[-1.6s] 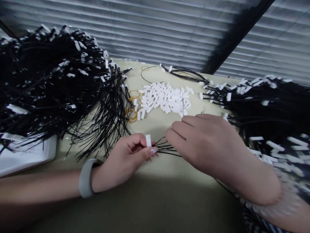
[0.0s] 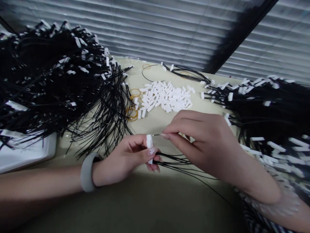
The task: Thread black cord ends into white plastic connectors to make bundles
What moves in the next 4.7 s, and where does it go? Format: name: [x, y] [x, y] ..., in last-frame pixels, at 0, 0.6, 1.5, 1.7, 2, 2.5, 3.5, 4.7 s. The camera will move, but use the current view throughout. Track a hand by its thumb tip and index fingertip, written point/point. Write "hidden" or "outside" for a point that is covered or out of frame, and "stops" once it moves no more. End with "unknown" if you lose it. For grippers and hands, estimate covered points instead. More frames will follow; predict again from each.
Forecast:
black cord bundle with white connectors: [159, 154] [160, 159] [160, 151] [159, 148] [159, 147] [159, 146] [160, 147] [160, 153]
left hand: [158, 152]/[158, 155] [161, 154]/[158, 164] [156, 149]/[158, 151] [156, 146]/[158, 148] [156, 146]/[158, 147] [157, 146]/[159, 147] [155, 143]/[155, 147] [160, 151]/[156, 159]
right hand: [170, 134]/[170, 140] [161, 139]/[159, 143] [194, 111]/[206, 102] [185, 145]/[205, 154] [178, 149]/[191, 159] [173, 149]/[182, 158] [212, 117]/[240, 53] [170, 137]/[184, 150]

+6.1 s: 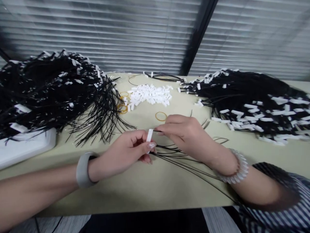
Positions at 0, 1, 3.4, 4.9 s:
black cord bundle with white connectors: [158, 146] [152, 138] [138, 126] [140, 123]
left hand: [156, 144]/[151, 150] [150, 135]/[153, 139] [134, 119]/[136, 127] [140, 120]/[142, 127]

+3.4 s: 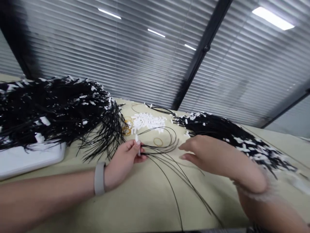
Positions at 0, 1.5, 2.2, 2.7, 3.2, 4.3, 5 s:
black cord bundle with white connectors: [145, 147] [151, 145] [153, 154] [153, 155] [154, 159] [155, 157] [152, 153]
left hand: [144, 142]/[143, 148] [147, 142]/[147, 148] [153, 150]/[152, 156] [155, 151]/[153, 156] [156, 154]/[155, 161] [154, 152]/[152, 158] [152, 148]/[151, 155]

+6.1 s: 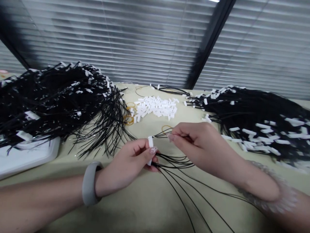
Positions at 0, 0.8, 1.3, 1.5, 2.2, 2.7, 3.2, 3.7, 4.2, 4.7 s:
black cord bundle with white connectors: [159, 155] [160, 157] [160, 157] [161, 158] [162, 167] [160, 154] [154, 142] [148, 137] [159, 155] [159, 158]
left hand: [159, 149]/[157, 156] [161, 152]/[160, 159] [161, 152]/[161, 159] [161, 152]/[160, 159] [163, 161]/[160, 173] [158, 147]/[158, 156] [154, 139]/[152, 145] [145, 133]/[145, 139] [157, 148]/[157, 154] [157, 151]/[158, 158]
right hand: [173, 137]/[180, 148] [170, 137]/[177, 149] [170, 136]/[177, 147] [170, 137]/[177, 148] [163, 146]/[165, 156] [184, 122]/[184, 120] [183, 150]/[192, 160] [212, 108]/[202, 94] [181, 139]/[183, 145] [180, 136]/[182, 145]

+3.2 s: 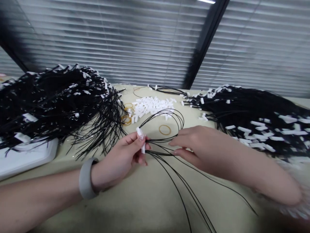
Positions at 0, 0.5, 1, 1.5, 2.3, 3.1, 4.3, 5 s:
black cord bundle with white connectors: [150, 141] [144, 136] [155, 153] [155, 156] [158, 165] [149, 141] [158, 157] [159, 162]
left hand: [150, 138]/[148, 144] [142, 133]/[142, 139] [153, 146]/[153, 153] [153, 150]/[154, 157] [159, 157]/[154, 169] [148, 138]/[147, 145] [156, 151]/[155, 159] [158, 156]/[153, 166]
right hand: [178, 149]/[188, 158] [204, 107]/[194, 93] [176, 137]/[177, 143] [175, 135]/[176, 143] [166, 149]/[165, 155] [185, 129]/[186, 133] [167, 141]/[183, 150] [164, 140]/[168, 149]

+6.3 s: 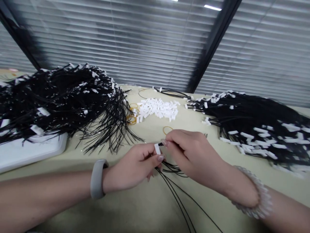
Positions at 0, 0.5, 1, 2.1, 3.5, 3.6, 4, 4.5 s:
black cord bundle with white connectors: [165, 164] [163, 163] [160, 148] [153, 138] [165, 160] [165, 161] [165, 160] [157, 145]
left hand: [165, 156]/[161, 165] [163, 155]/[160, 165] [157, 143]/[157, 150] [150, 135]/[149, 142] [164, 153]/[164, 161] [163, 154]/[163, 163] [165, 153]/[163, 162] [155, 140]/[157, 147]
right hand: [168, 142]/[171, 150] [161, 144]/[166, 156] [188, 119]/[187, 125] [202, 119]/[200, 118] [178, 151]/[173, 155] [177, 152]/[171, 156] [175, 151]/[169, 156] [172, 161]/[179, 172]

